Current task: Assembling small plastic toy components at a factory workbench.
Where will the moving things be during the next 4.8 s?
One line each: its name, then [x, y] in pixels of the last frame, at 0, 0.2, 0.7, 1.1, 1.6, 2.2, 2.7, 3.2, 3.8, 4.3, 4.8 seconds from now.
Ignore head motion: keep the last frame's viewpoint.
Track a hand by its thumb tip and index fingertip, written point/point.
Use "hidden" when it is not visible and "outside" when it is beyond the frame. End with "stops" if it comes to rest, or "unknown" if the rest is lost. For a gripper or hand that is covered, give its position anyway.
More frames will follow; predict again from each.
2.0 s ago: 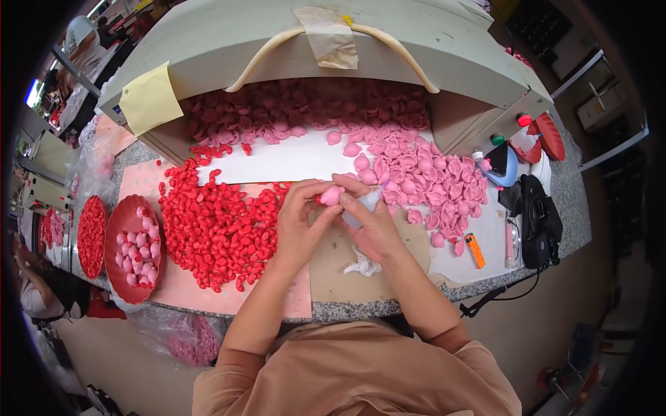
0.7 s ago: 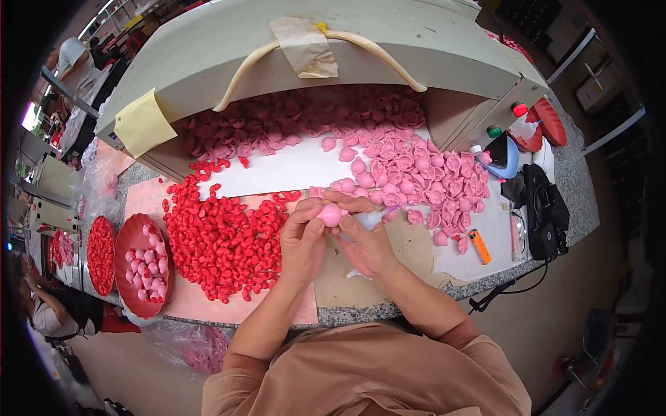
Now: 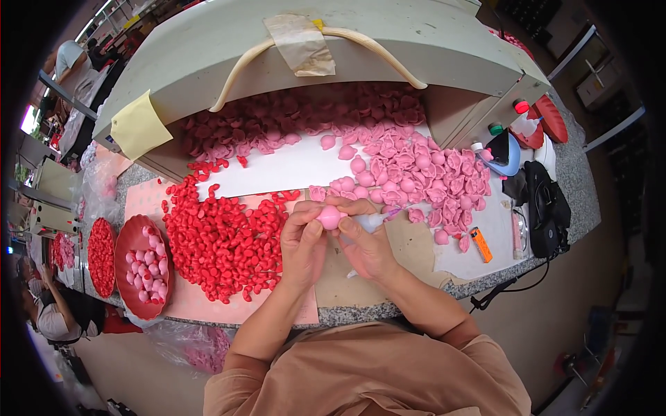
pink round plastic toy: [330, 217] [331, 216] [319, 217] [317, 212] [317, 206] [318, 207] [318, 210] [332, 213] [337, 203] [333, 201] [332, 199]
translucent glue bottle with purple nozzle: [369, 220] [369, 221] [361, 221] [358, 218] [359, 212] [361, 214] [360, 214] [371, 217] [373, 212] stops
left hand: [314, 228]/[316, 213] [315, 226]/[316, 212] [304, 222]/[306, 212] [297, 218]/[306, 200] [300, 213]/[308, 195] [297, 215]/[306, 193] [299, 217]/[307, 197] [312, 219]/[316, 204] [337, 215]/[330, 191] stops

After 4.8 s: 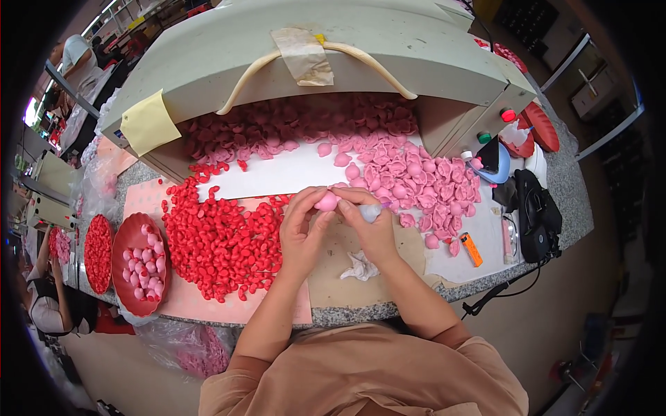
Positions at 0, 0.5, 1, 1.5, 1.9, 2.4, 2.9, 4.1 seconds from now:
pink round plastic toy: [327, 202] [321, 203] [339, 202] [210, 227] [156, 257] hidden hidden hidden
translucent glue bottle with purple nozzle: [368, 212] [360, 207] [364, 207] [374, 203] [371, 210] [373, 205] [381, 206] [360, 210]
left hand: [330, 214]/[323, 191] [324, 215]/[317, 194] [342, 214]/[339, 191] [214, 227]/[207, 219] [163, 260]/[155, 250] [189, 190]/[187, 175] [283, 153]/[277, 142] [328, 202]/[328, 208]
right hand: [343, 204]/[337, 192] [337, 204]/[333, 192] [349, 199]/[343, 188] [381, 180]/[359, 175] [377, 189]/[357, 185] [368, 190]/[356, 184] [374, 190]/[364, 182] [333, 212]/[336, 200]

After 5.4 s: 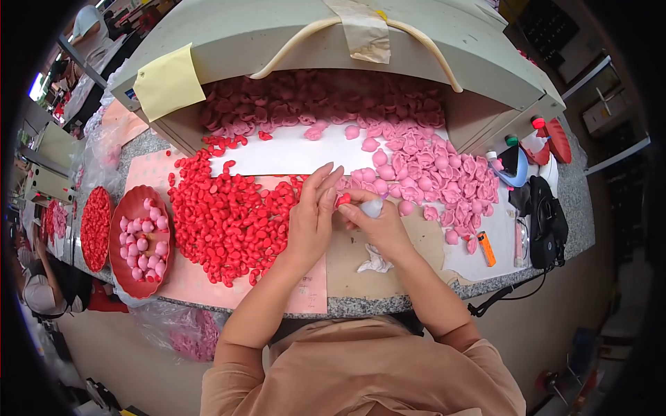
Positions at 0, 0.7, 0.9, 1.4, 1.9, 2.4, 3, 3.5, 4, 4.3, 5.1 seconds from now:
translucent glue bottle with purple nozzle: [370, 208] [373, 210] [374, 212] [377, 210] [381, 215] [384, 208] [388, 212] [380, 207] [370, 224] [387, 213] [404, 186]
pink plastic half shell: hidden [342, 198] [343, 201] [346, 199] [354, 202] hidden hidden [358, 191] [366, 186] [328, 167] [352, 185]
small red plastic piece: [343, 200] [351, 200] [350, 203] [353, 201] [362, 203] [368, 202] hidden hidden hidden [324, 177] [338, 184]
left hand: [333, 191]/[328, 168] [339, 196]/[344, 187] [338, 199]/[346, 191] [341, 199]/[355, 190] [343, 203]/[359, 196] [354, 203]/[367, 196] [355, 208]/[364, 190] [355, 206]/[362, 188] [358, 202]/[360, 180] [305, 167]/[325, 154] [329, 181]/[341, 175]
right hand: [344, 208]/[341, 196] [348, 209]/[342, 199] [347, 210]/[341, 202] [352, 207]/[345, 205] [350, 211]/[349, 206] [360, 206]/[357, 202] [366, 214]/[364, 207] [363, 199]/[358, 197] [371, 193]/[351, 202] [396, 185]/[374, 191] [414, 183]/[404, 172]

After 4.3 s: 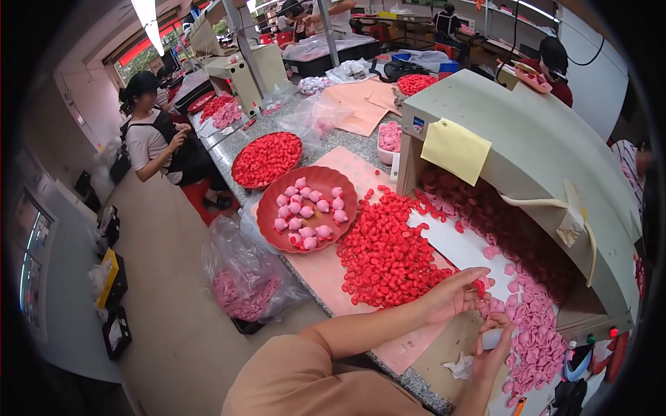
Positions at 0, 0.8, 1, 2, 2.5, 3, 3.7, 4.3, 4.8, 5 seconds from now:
translucent glue bottle with purple nozzle: [492, 338] [513, 328] [514, 333] [510, 332] [505, 330] stops
pink plastic half shell: [486, 283] [488, 305] [485, 300] [474, 309] [473, 310] [474, 311] [473, 313] [473, 311] [475, 310] [479, 310]
small red plastic piece: [479, 287] [480, 298] [479, 296] [471, 303] stops
left hand: [476, 272]/[489, 272] [479, 292]/[486, 293] [473, 290]/[482, 294] [472, 294]/[479, 298] [473, 295]/[479, 301] [473, 296]/[479, 303] [474, 298]/[481, 305] [472, 296]/[479, 301] stops
right hand: [512, 324]/[496, 319] [521, 330]/[519, 318] [518, 333]/[513, 331] [510, 326]/[511, 329] [504, 324]/[506, 327] stops

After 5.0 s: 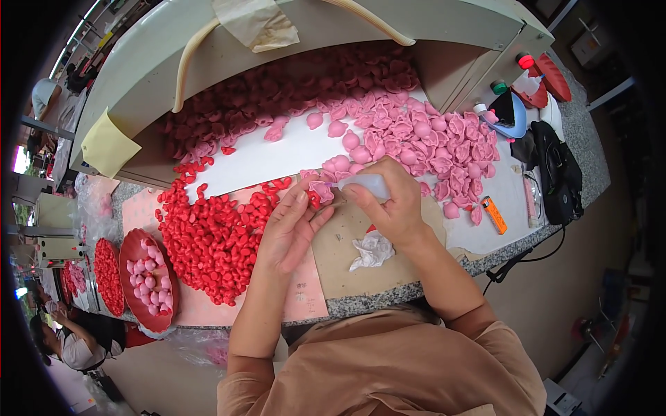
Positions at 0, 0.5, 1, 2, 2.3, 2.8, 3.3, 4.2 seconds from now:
translucent glue bottle with purple nozzle: [365, 186] [373, 176] [372, 179] [375, 178] [375, 179] [373, 180] [367, 187] [376, 174]
pink plastic half shell: [322, 191] [325, 189] [323, 187] [313, 184] stops
left hand: [300, 194]/[312, 177] [306, 197]/[315, 174] [314, 201]/[315, 176] [314, 202]/[305, 174] [313, 201]/[305, 174] [313, 202]/[304, 175] [313, 202]/[299, 175] [298, 194]/[301, 170]
right hand: [349, 190]/[362, 179] [361, 174]/[369, 172] [359, 178]/[368, 173] [362, 177]/[370, 172] [362, 176]/[371, 172] [359, 180]/[371, 174] [351, 189]/[362, 181] [373, 165]/[377, 172]

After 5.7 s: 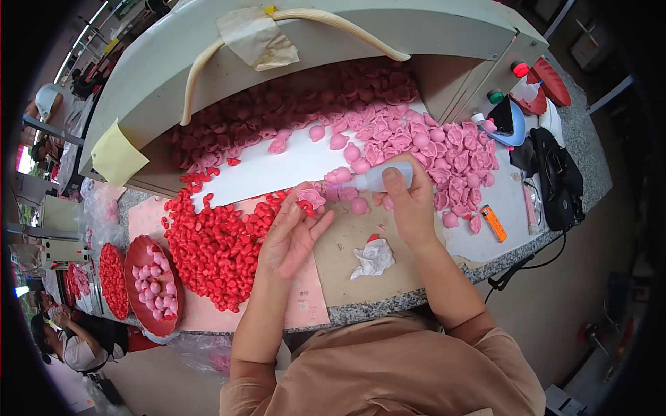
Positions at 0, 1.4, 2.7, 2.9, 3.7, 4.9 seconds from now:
translucent glue bottle with purple nozzle: [384, 178] [382, 196] [362, 212] [360, 217] [363, 228] [360, 218]
pink plastic half shell: [310, 197] [280, 187] [326, 205] [324, 206] [332, 223] [321, 220]
small red plastic piece: [305, 207] [275, 194] [321, 213] [316, 206] [317, 228] hidden
pink plastic half shell: hidden [356, 189] [330, 203] [328, 203] [335, 219] [322, 217]
left hand: [297, 208]/[304, 184] [255, 196]/[274, 175] [309, 205]/[324, 190] [315, 211]/[323, 195] [328, 235]/[324, 215] [306, 230]/[304, 208]
right hand: [381, 174]/[384, 176] [358, 195]/[351, 186] [338, 219]/[326, 195] [337, 221]/[327, 197] [332, 238]/[333, 207] [325, 228]/[324, 202]

